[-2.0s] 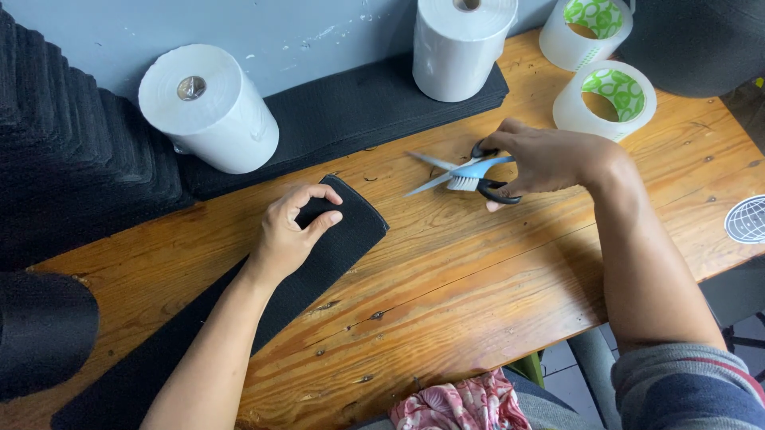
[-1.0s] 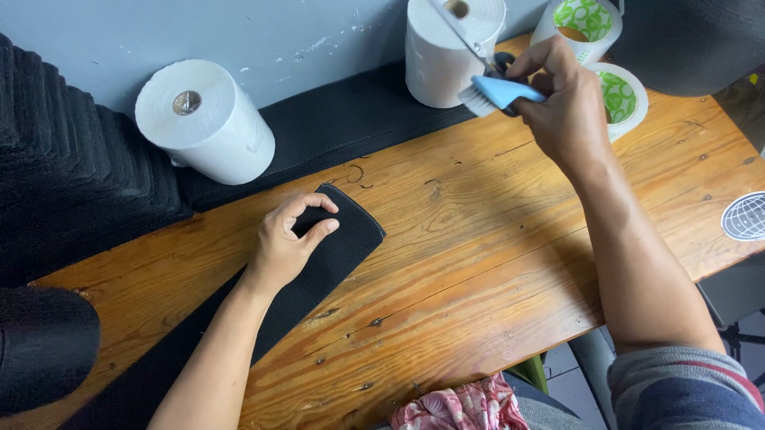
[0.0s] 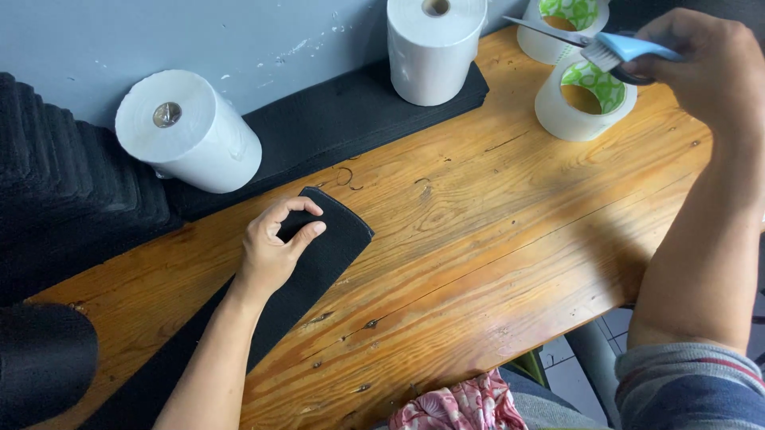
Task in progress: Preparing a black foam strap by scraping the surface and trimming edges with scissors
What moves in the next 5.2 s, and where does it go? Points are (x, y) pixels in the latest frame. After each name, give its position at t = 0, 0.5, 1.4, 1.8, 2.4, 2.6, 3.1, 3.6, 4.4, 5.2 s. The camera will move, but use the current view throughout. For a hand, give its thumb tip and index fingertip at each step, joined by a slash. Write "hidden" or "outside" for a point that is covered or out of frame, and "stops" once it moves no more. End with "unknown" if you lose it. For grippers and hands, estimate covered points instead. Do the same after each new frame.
black-handled scissors: (586, 45) (598, 74) (573, 75) stops
small light blue brush: (629, 49) (608, 85) (610, 62) (430, 145) (396, 161) (403, 141) (388, 150) (368, 200) (453, 366) (439, 285)
black foam strap: (225, 322) (225, 322) (220, 324) (214, 332) (212, 334) (211, 333) (209, 336) (207, 340) stops
left hand: (321, 223)/(315, 214) (320, 222)/(315, 212) (313, 218)/(307, 210) (310, 215)/(303, 205) (307, 215)/(297, 205) (307, 214)/(297, 204) (306, 214)/(296, 202) (305, 212)/(294, 202) (312, 216)/(303, 204) (317, 219)/(311, 205)
right hand: (625, 67)/(640, 47) (620, 96)/(620, 84) (602, 80)/(611, 57) (451, 156)/(433, 134) (407, 163)/(395, 156) (417, 143)/(403, 134) (397, 156)/(381, 143) (377, 208)/(368, 193) (454, 353)/(447, 359) (445, 276)/(438, 283)

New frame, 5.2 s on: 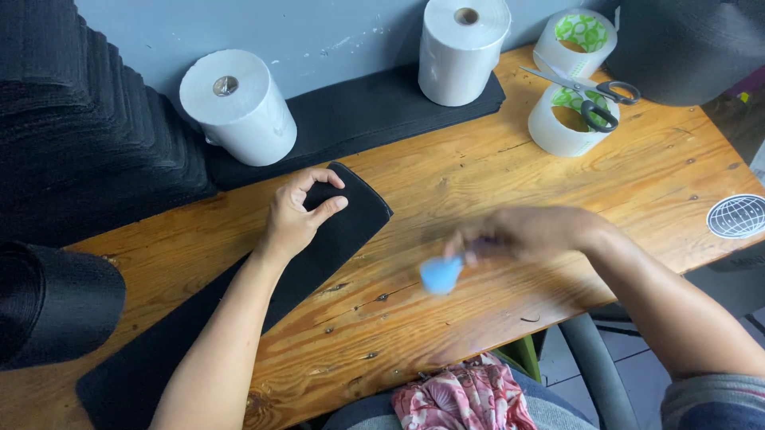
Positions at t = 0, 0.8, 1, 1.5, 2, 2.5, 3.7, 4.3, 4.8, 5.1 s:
small light blue brush: (452, 265) (447, 134) stops
left hand: (345, 198)/(341, 184) (354, 203)/(345, 163) (351, 184)/(345, 194) (348, 188)/(338, 197) (348, 185)/(330, 195) (349, 192)/(329, 196) (357, 197)/(334, 197) (349, 193)/(325, 206) stops
right hand: (458, 257)/(451, 265) (380, 220)/(393, 231) (381, 223)/(396, 234) (383, 223)/(392, 235) (383, 211)/(386, 221) (379, 209)/(382, 219) (382, 207)/(385, 213) (381, 205)/(387, 211) (379, 203)/(382, 210) (392, 193)/(397, 197)

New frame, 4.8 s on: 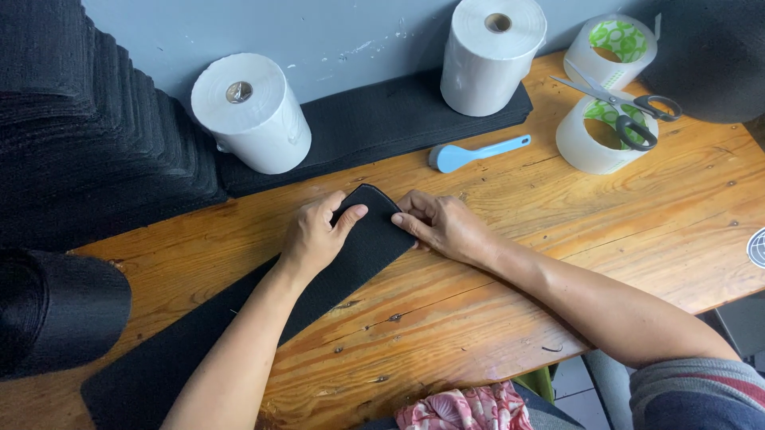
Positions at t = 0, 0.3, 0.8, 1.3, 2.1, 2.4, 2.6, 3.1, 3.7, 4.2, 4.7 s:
right hand: (396, 218)/(399, 225) (410, 208)/(415, 212) (441, 172)/(444, 166) (458, 159)/(466, 152) (444, 174)/(455, 148) (445, 174)/(454, 147) (444, 172)/(455, 145) (443, 172)/(458, 147) (444, 172)/(457, 146) (445, 173)/(458, 145) (409, 211)/(405, 208)

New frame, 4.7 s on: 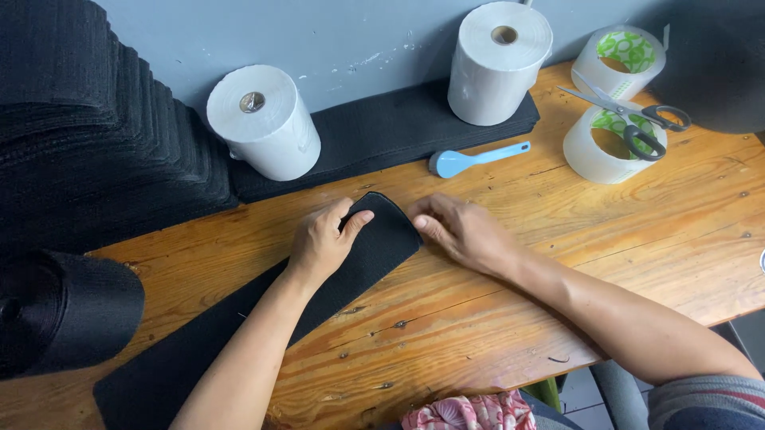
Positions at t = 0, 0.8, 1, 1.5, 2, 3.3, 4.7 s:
right hand: (415, 220)/(411, 217) (410, 231)/(411, 238) (410, 233)/(412, 239) (412, 230)/(411, 234) (409, 226)/(410, 230) (410, 222)/(403, 203) (412, 220)/(424, 242)

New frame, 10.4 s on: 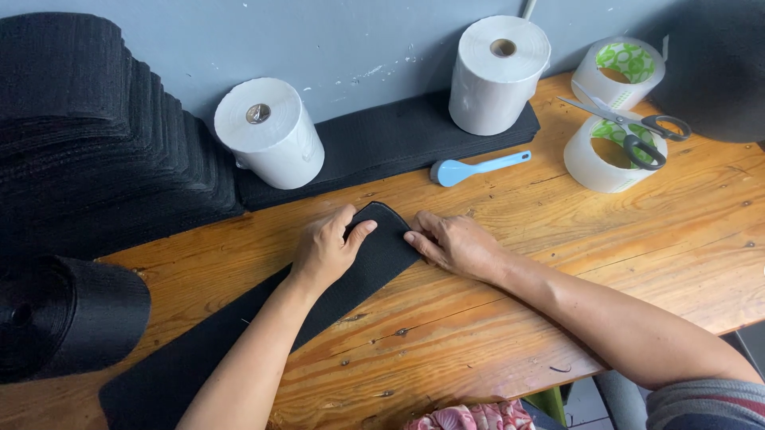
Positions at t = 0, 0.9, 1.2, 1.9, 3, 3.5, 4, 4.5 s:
right hand: (412, 235)/(419, 240) (408, 237)/(416, 245) (408, 236)/(415, 242) (406, 234)/(415, 243) (407, 234)/(414, 243) (409, 235)/(414, 244) (411, 235)/(423, 243) (446, 198)/(456, 198)

